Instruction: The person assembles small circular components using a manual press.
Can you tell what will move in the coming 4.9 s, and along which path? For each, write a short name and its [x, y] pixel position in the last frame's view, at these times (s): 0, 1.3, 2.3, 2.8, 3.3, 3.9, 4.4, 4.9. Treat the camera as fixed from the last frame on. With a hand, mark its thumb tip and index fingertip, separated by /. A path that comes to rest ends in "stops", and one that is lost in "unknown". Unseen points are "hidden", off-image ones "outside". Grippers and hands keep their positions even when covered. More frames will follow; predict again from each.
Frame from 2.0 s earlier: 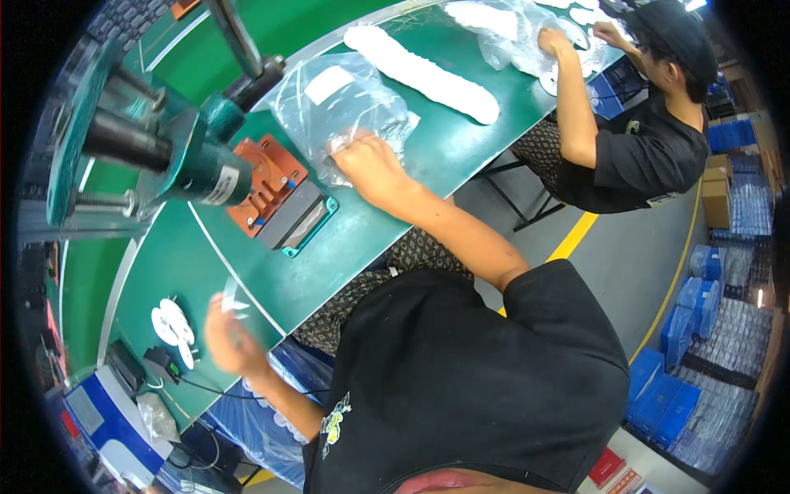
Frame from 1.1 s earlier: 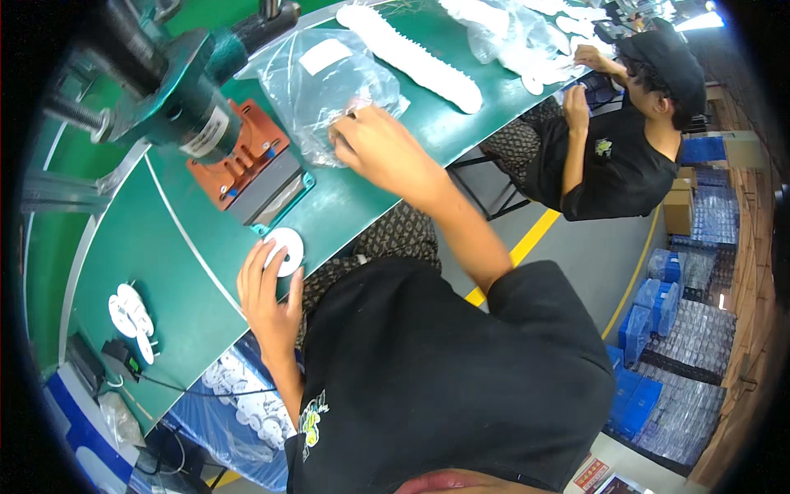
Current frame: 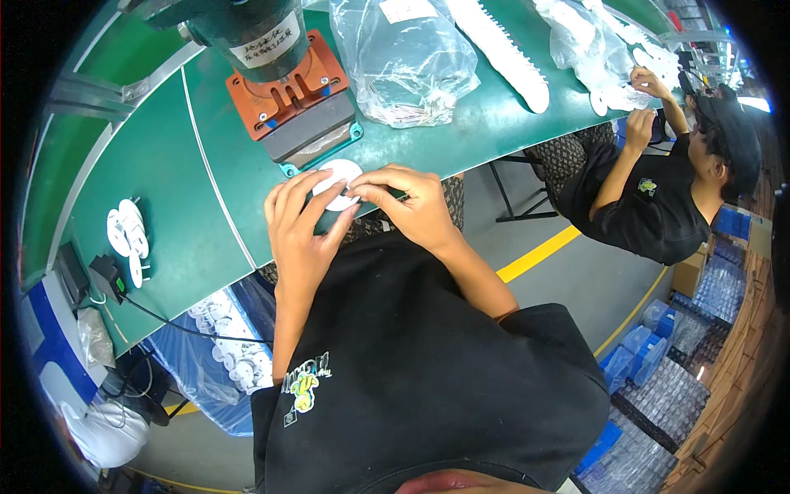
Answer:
white plastic disc: hidden [302, 73] [294, 180] [550, 118] [542, 104] stops
white plastic disc: [136, 268] [136, 268] [136, 268] [136, 268] [127, 277] [322, 201] [333, 191] [342, 184]

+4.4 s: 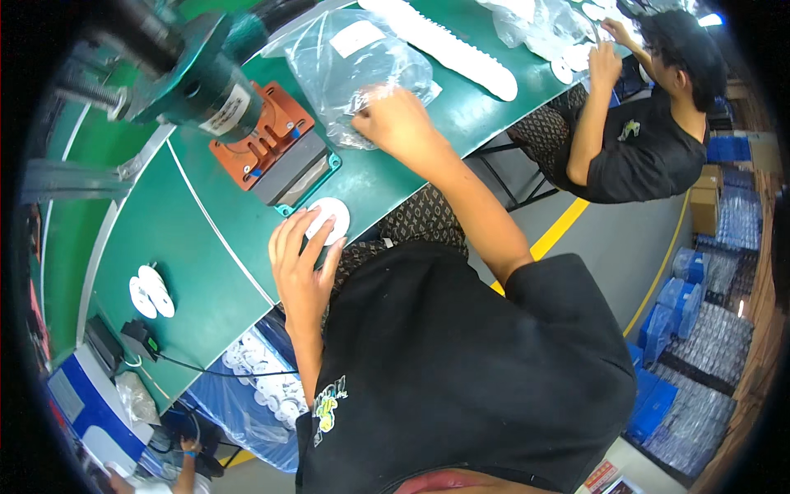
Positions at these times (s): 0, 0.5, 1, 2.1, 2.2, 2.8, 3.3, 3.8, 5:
white plastic disc: [327, 221] [333, 213] [330, 215] [327, 214] [328, 214] [332, 214] [332, 214] [331, 213] [261, 120]
small metal pin: hidden [380, 116] [340, 217] [333, 221] [337, 219] [348, 222] [343, 217] hidden hidden
left hand: [338, 243]/[330, 222] [348, 233]/[334, 213] [349, 233]/[334, 213] [344, 234]/[329, 215] [344, 233]/[330, 213] [345, 235]/[333, 213] [351, 232]/[335, 211] [346, 233]/[332, 215] [293, 140]/[254, 127]
right hand: [358, 118]/[365, 113] [382, 118]/[381, 105] [352, 221]/[348, 210] [346, 228]/[334, 205] [346, 225]/[338, 195] [352, 217]/[340, 197] [353, 216]/[347, 210] [342, 220]/[339, 211] unknown

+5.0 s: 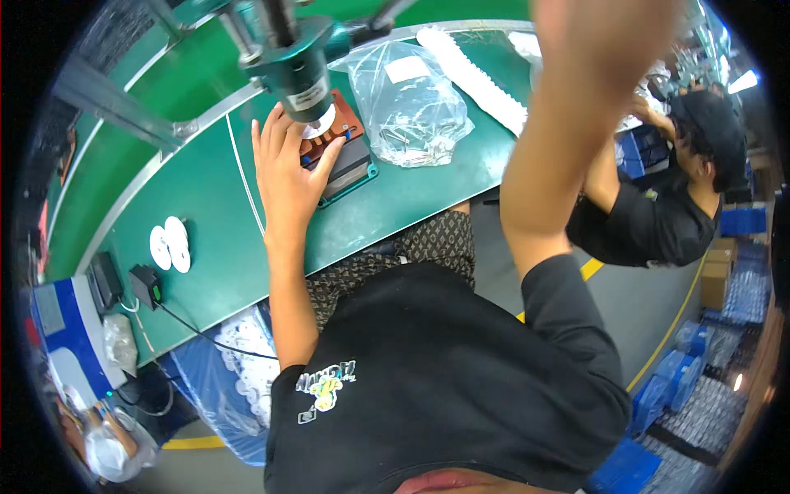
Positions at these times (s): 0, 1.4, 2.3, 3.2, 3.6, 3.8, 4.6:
white plastic disc: [317, 120] [536, 145] [531, 138] stops
white plastic disc: [180, 257] [174, 260] [167, 264] [352, 225] [350, 224] [351, 224] [345, 221]
metal press lever: [394, 9] outside outside hidden hidden hidden hidden
left hand: [340, 144]/[309, 124] [178, 271]/[158, 271] [165, 279]/[156, 271] [363, 228]/[348, 203] [358, 231]/[347, 196] [358, 232]/[348, 196] [365, 235]/[347, 210]
right hand: outside [521, 158]/[534, 140] [396, 149]/[400, 146] [387, 201]/[388, 182] [380, 215]/[380, 204] [377, 215]/[377, 205] [395, 206]/[388, 196]

